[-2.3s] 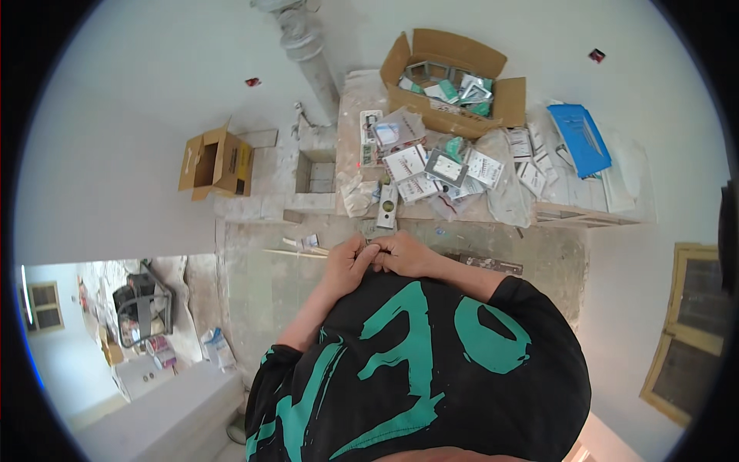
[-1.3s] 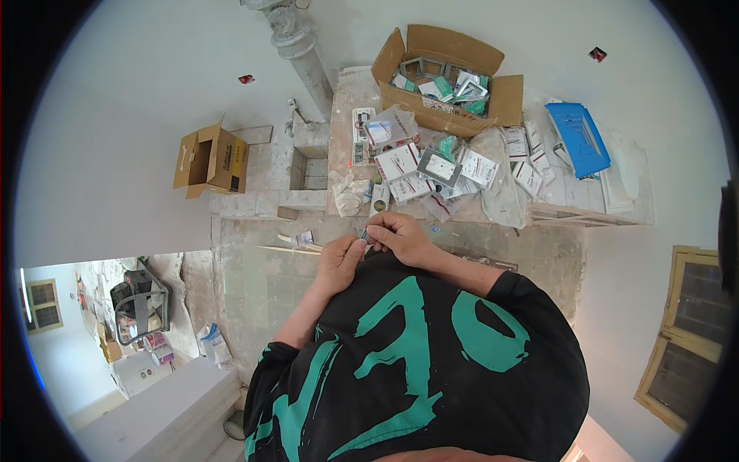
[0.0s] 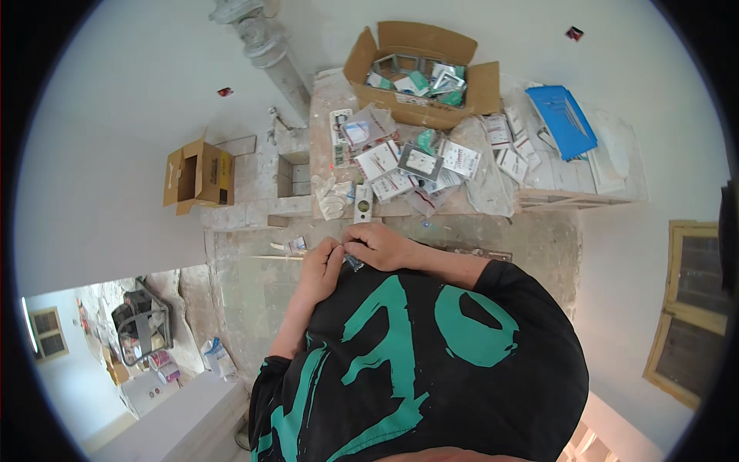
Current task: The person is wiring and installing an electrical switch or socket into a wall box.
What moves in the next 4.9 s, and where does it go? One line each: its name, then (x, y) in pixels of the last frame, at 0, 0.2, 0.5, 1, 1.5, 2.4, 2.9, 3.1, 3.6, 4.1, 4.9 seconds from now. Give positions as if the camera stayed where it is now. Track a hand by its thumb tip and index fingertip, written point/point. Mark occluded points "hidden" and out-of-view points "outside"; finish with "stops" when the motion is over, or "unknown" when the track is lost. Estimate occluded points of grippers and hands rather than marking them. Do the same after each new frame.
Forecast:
small clear bag of screws: (351, 259) (353, 264) (358, 262) (373, 242) (370, 239) (353, 253) (340, 243) (328, 246) hidden hidden hidden
green and white socket packet: hidden hidden hidden hidden hidden hidden hidden hidden hidden (454, 99) (433, 101)
left hand: (341, 253)/(341, 254) (342, 258)/(341, 261) (343, 253)/(340, 257) (361, 239)/(356, 244) (353, 240)/(350, 246) (345, 248)/(341, 256) (333, 241)/(332, 246) (325, 239)/(324, 243) (328, 241)/(326, 244) (325, 239)/(327, 243) (313, 252)/(317, 259)
right hand: (349, 249)/(349, 248) (352, 254)/(352, 255) (350, 250)/(351, 256) (368, 223)/(372, 230) (357, 228)/(360, 231) (350, 244)/(353, 249) (345, 250)/(346, 251) (365, 222)/(361, 220) (423, 188)/(425, 174) (460, 130)/(459, 120) (449, 105)/(447, 101)

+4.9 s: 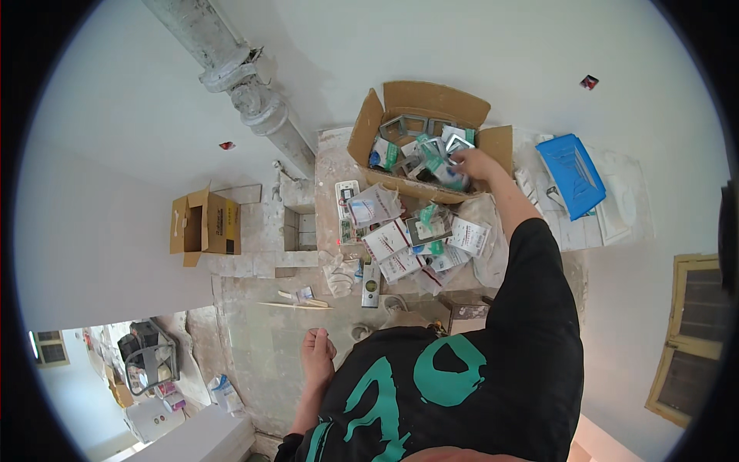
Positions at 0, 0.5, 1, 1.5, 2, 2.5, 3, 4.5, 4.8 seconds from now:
black and white socket module: hidden hidden hidden (453, 142) (456, 152) (456, 129) (451, 140) (393, 251) (383, 264)
green and clear plastic wrapper: hidden hidden hidden (453, 142) (456, 154) (456, 131) (451, 142) (394, 255) (384, 268)
right hand: (459, 168)/(458, 162) (460, 179)/(459, 174) (461, 155)/(461, 150) (460, 150)/(459, 141) (457, 149)/(459, 145) (463, 131)/(462, 126) (460, 136)/(457, 129) (404, 230)/(394, 235) (396, 249)/(388, 251)

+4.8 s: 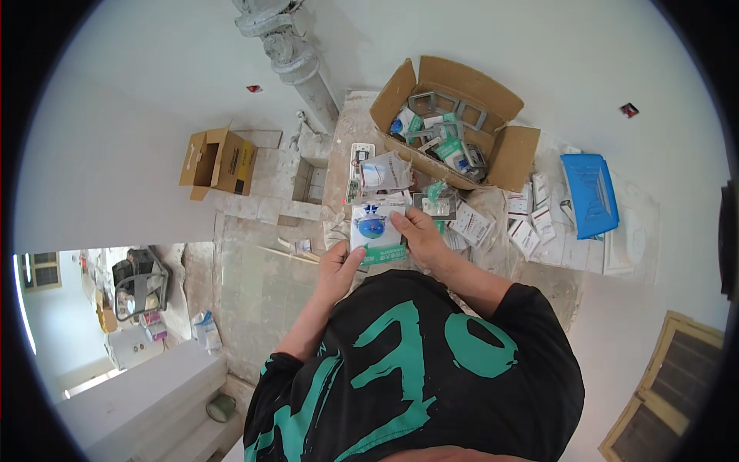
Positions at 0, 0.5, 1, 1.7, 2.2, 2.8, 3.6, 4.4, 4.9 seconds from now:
black and white socket module: (378, 232) (348, 282) (365, 274) (399, 252) (423, 236) (418, 237) (275, 331) (217, 317) (197, 289)
green and clear plastic wrapper: (378, 236) (348, 283) (365, 274) (396, 254) (419, 240) (417, 241) (260, 343) (216, 332) (172, 334)
left hand: (360, 253)/(363, 255) (329, 278)/(329, 276) (353, 271)/(351, 269) (390, 255)/(387, 256) (385, 242)/(386, 244) (394, 237)/(397, 235) (247, 337)/(251, 341) (216, 332)/(213, 324) (174, 343)/(178, 338)
right hand: (393, 220)/(386, 220) (357, 274)/(352, 267) (371, 268)/(366, 260) (401, 245)/(403, 242) (423, 209)/(419, 214) (435, 203)/(430, 204) (269, 331)/(260, 307) (216, 309)/(215, 304) (189, 280)/(192, 281)

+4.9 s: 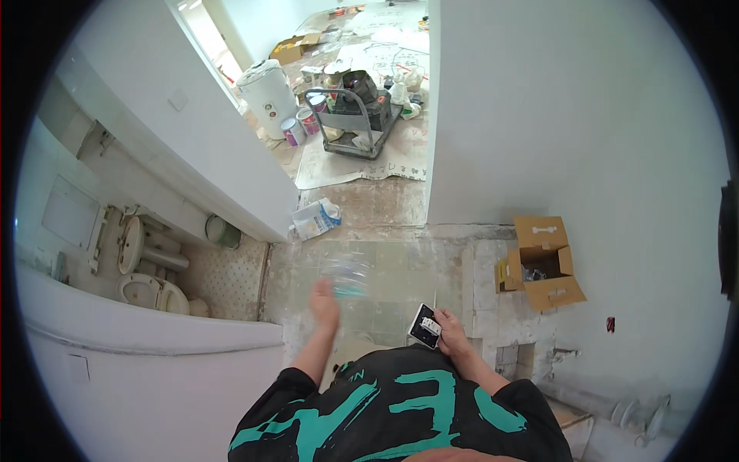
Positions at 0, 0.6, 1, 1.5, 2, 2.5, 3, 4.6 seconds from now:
black and white socket module: (427, 327) (382, 252) (341, 224) (333, 169) (331, 125) (366, 73) (404, 54) (404, 6)
left hand: (335, 285)/(341, 286) (364, 249)/(369, 254) (326, 211)/(332, 218) (320, 163)/(326, 169) (325, 118)/(333, 120) (363, 72)/(368, 75) (400, 48)/(404, 52) (400, 6)/(402, 9)
right hand: (438, 313)/(435, 313) (398, 244)/(392, 245) (351, 230)/(350, 232) (340, 169)/(338, 173) (344, 112)/(341, 116) (367, 63)/(365, 66) (407, 49)/(405, 53) (408, 5)/(408, 8)

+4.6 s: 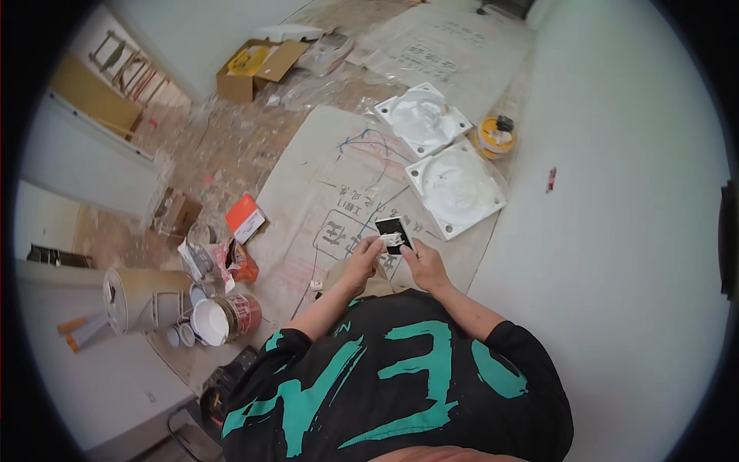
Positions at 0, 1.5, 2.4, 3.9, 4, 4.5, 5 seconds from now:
black and white socket module: (394, 236) (367, 12) outside outside outside outside outside
white socket faceplate: hidden (378, 6) outside outside outside outside outside
left hand: (376, 241)/(383, 246) (366, 11)/(373, 15) outside outside outside outside outside
right hand: (404, 252)/(404, 249) (380, 5)/(379, 9) outside outside outside outside outside

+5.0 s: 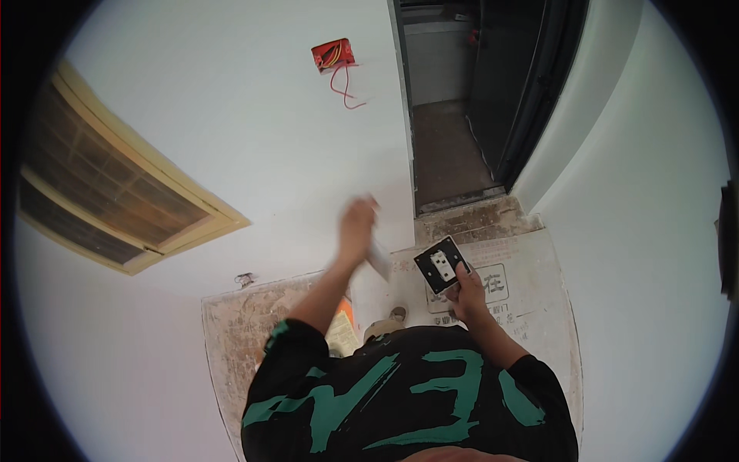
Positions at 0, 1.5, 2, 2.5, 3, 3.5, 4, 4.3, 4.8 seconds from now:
black and white socket module: (442, 264) (437, 254) (446, 258) (448, 254) (451, 290) (428, 308) (390, 316) (411, 290) (456, 259)
white socket faceplate: (378, 261) (306, 131) (353, 244) (415, 301) (421, 326) (403, 330) (372, 332) (392, 316) (432, 324)
cordless drill: (465, 299) (465, 299) (465, 299) (465, 299) (465, 299) (465, 299) (468, 300) (496, 290) (573, 277)
left hand: (369, 204)/(376, 210) (328, 83)/(323, 82) (381, 203)/(382, 199) (431, 252)/(440, 263) (436, 291)/(443, 300) (418, 308)/(420, 316) (382, 314)/(384, 319) (406, 289)/(406, 297) (441, 268)/(448, 269)
right hand: (456, 264)/(449, 266) (454, 256)/(449, 261) (460, 260)/(455, 265) (468, 276)/(467, 272) (441, 309)/(446, 304) (453, 317)/(460, 316) (456, 317)/(466, 317) (485, 314)/(500, 306) (557, 282)/(569, 262)

